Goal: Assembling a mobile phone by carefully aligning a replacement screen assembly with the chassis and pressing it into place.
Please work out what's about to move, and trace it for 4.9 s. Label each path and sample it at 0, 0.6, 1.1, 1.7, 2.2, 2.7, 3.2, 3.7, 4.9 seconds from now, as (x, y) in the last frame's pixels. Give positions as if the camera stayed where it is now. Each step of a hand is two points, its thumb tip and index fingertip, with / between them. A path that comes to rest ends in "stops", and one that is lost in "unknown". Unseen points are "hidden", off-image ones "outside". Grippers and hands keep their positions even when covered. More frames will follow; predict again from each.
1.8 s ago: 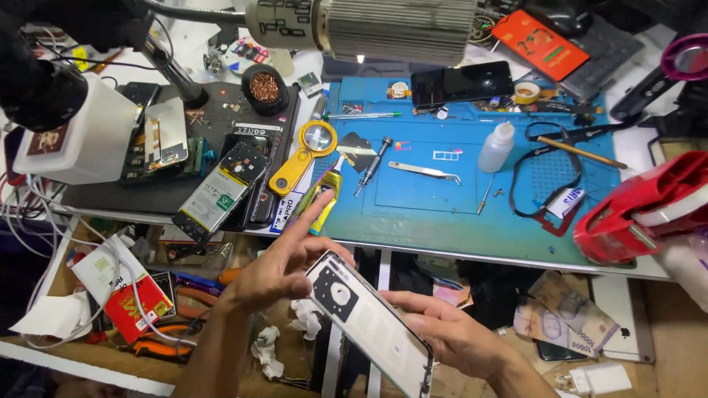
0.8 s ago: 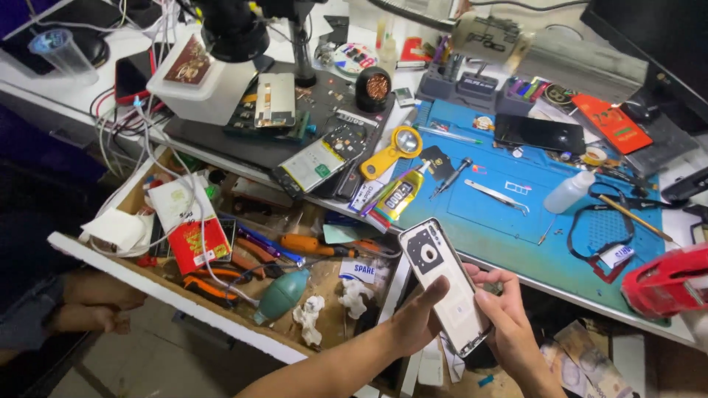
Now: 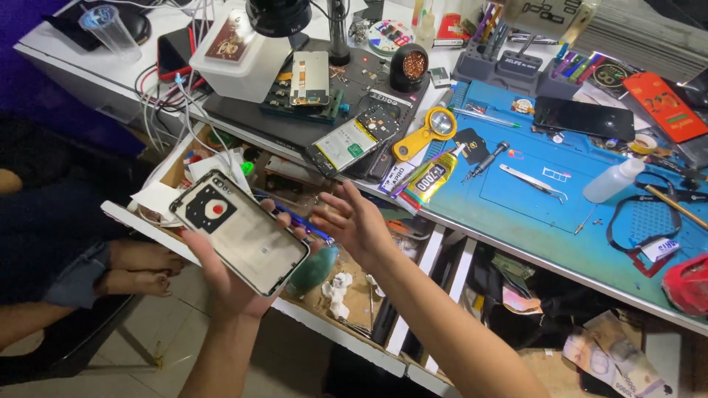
white and mint phone back cover: (239, 233) (228, 248) (237, 240) (393, 236) (460, 238) (479, 233) (488, 237) (484, 245) (484, 245)
phone chassis with exposed battery: (356, 139) (356, 139) (366, 160) (510, 215) (586, 274) (573, 275) (542, 280) (540, 283) (535, 281)
green rubber air blower: (314, 269) (314, 269) (314, 269) (314, 269) (314, 269) (314, 269) (314, 269) (329, 258) (477, 179)
left hand: (183, 236)/(271, 207) (179, 259)/(261, 217) (168, 250)/(269, 195) (374, 216)/(448, 214) (475, 248)/(501, 249) (493, 244)/(482, 227) (499, 248)/(479, 233) (359, 276)/(344, 234) (483, 155)/(509, 155)
right hand: (345, 183)/(336, 188) (339, 173)/(327, 175) (365, 178)/(353, 188) (520, 246)/(502, 234) (581, 294)/(581, 275) (574, 296)/(558, 267) (547, 303)/(534, 271) (547, 304)/(529, 276) (546, 303)/(532, 284)

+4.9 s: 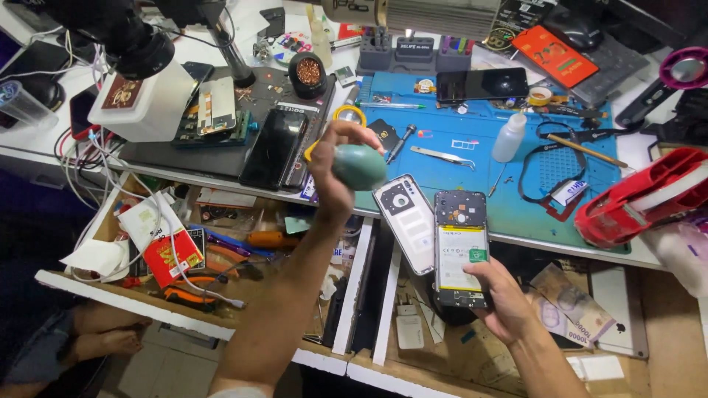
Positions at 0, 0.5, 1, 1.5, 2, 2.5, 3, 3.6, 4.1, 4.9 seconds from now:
green rubber air blower: (360, 167) (388, 158) (397, 160) (402, 159) (409, 166) (410, 168) (418, 170) (415, 175) (446, 182) (441, 186)
left hand: (329, 145)/(364, 140) (367, 124)/(397, 135) (386, 129)/(394, 149) (393, 130)/(398, 151) (403, 137)/(410, 160) (405, 139)/(411, 161) (412, 143)/(421, 162) (410, 147)/(417, 170) (440, 155)/(466, 166) (437, 150)/(444, 176)

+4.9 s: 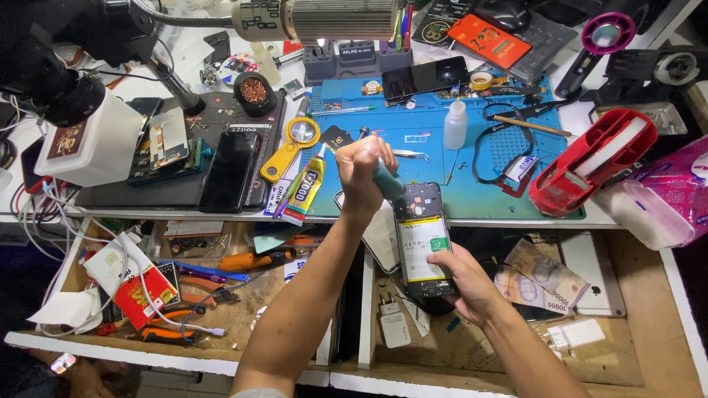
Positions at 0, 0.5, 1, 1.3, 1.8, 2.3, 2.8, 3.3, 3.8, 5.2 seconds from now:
white and mint phone back cover: (381, 234) (381, 234) (381, 234) (381, 234) (381, 234) (355, 220) (341, 204) (387, 232) (400, 238) (403, 239)
phone chassis with exposed battery: (423, 240) (423, 240) (423, 240) (424, 240) (428, 235) (425, 243) (436, 228) (426, 231) (424, 230) (418, 236)
green rubber air blower: (387, 182) (391, 191) (391, 195) (395, 201) (288, 285) (271, 333) stops
left hand: (373, 148)/(387, 173) (382, 158)/(393, 183) (378, 163)/(389, 186) (385, 168)/(405, 189) (297, 270)/(300, 282) (349, 265)/(385, 223) (338, 232)/(360, 200) (393, 256)/(398, 238) (411, 262)/(409, 240) (420, 265)/(413, 235)
right hand: (421, 250)/(416, 242) (421, 250)/(417, 243) (421, 250)/(416, 241) (421, 250)/(416, 242) (433, 252)/(422, 238) (433, 264)/(414, 245) (436, 246)/(424, 224) (427, 249)/(418, 233) (426, 250)/(415, 240) (426, 248)/(426, 273)

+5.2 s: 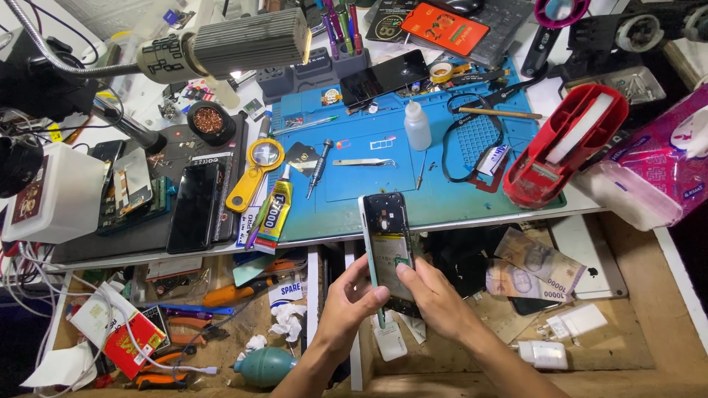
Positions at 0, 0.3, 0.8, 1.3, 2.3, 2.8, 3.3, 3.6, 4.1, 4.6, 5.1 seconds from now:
white and mint phone back cover: (371, 260) (369, 259) (370, 258) (375, 259) (383, 254) (391, 255) (388, 268) (389, 269) (381, 274) (392, 279) (404, 278)
phone chassis with exposed battery: (391, 251) (392, 252) (392, 249) (391, 251) (403, 247) (411, 249) hidden hidden hidden hidden hidden
left hand: (385, 290)/(385, 251) (380, 289)/(385, 254) (382, 291)/(384, 251) (387, 293)/(380, 251) (409, 293)/(372, 245) (402, 290)/(379, 242) (361, 274)/(366, 277) (365, 280)/(360, 281) (358, 286)/(355, 255) (368, 286)/(364, 259) (376, 285)/(361, 243)
right hand: (399, 263)/(403, 289) (401, 264)/(419, 289) (404, 263)/(417, 289) (401, 267)/(409, 292) (405, 274)/(386, 246) (396, 275)/(388, 270) (407, 277)/(389, 251) (403, 281)/(389, 250) (397, 281)/(383, 253) (415, 279)/(386, 258) (439, 271)/(402, 258)

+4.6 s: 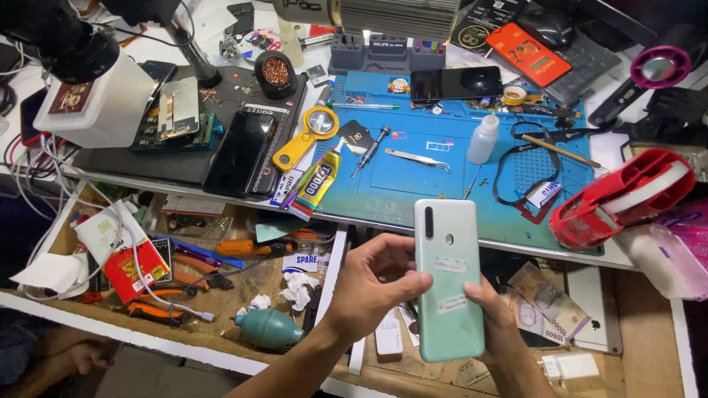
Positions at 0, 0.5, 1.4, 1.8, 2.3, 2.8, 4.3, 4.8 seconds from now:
white and mint phone back cover: (449, 279) (462, 282) (429, 281) (430, 284) (444, 271) (447, 266) (486, 263) (426, 265)
left hand: (430, 279)/(426, 252) (446, 280)/(434, 236) (395, 234)/(411, 231) (393, 229)/(415, 233) (416, 253)/(423, 221) (417, 258)/(429, 253) (451, 296)/(460, 278) (410, 265)/(435, 267)
right hand: (465, 286)/(428, 258) (484, 284)/(442, 261) (441, 289)/(425, 256) (441, 294)/(426, 264) (459, 283)/(447, 251) (456, 281)/(447, 251) (493, 286)/(467, 249) (435, 297)/(420, 249)

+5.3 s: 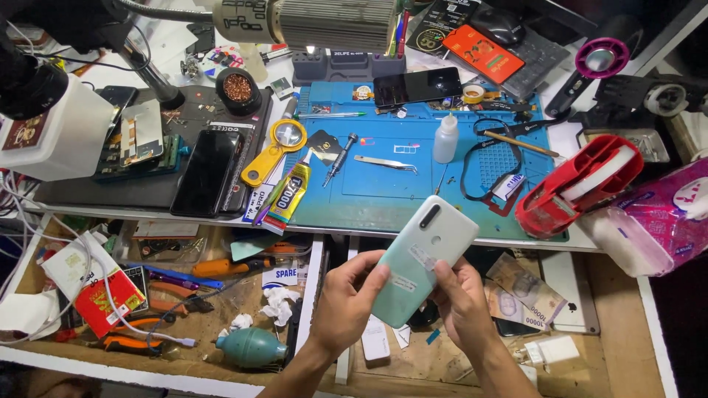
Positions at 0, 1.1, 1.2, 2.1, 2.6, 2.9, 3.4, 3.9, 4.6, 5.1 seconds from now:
white and mint phone back cover: (424, 261) (417, 271) (417, 270) (420, 268) (451, 258) (453, 260) (423, 275) (407, 285) (442, 262) (445, 231)
left hand: (387, 268)/(398, 256) (383, 286)/(384, 235) (380, 284)/(369, 226) (386, 277)/(355, 220) (389, 303)/(388, 272) (389, 299)/(390, 279) (392, 261)/(400, 229) (391, 257)/(409, 249) (414, 313)/(391, 253) (409, 278)/(423, 239)
right hand: (439, 263)/(425, 249) (434, 271)/(419, 255) (434, 270)/(418, 257) (427, 280)/(412, 257) (457, 274)/(449, 251) (460, 275)/(452, 252) (410, 295)/(406, 279) (401, 304)/(396, 288) (443, 275)/(432, 253) (439, 265)/(428, 240)

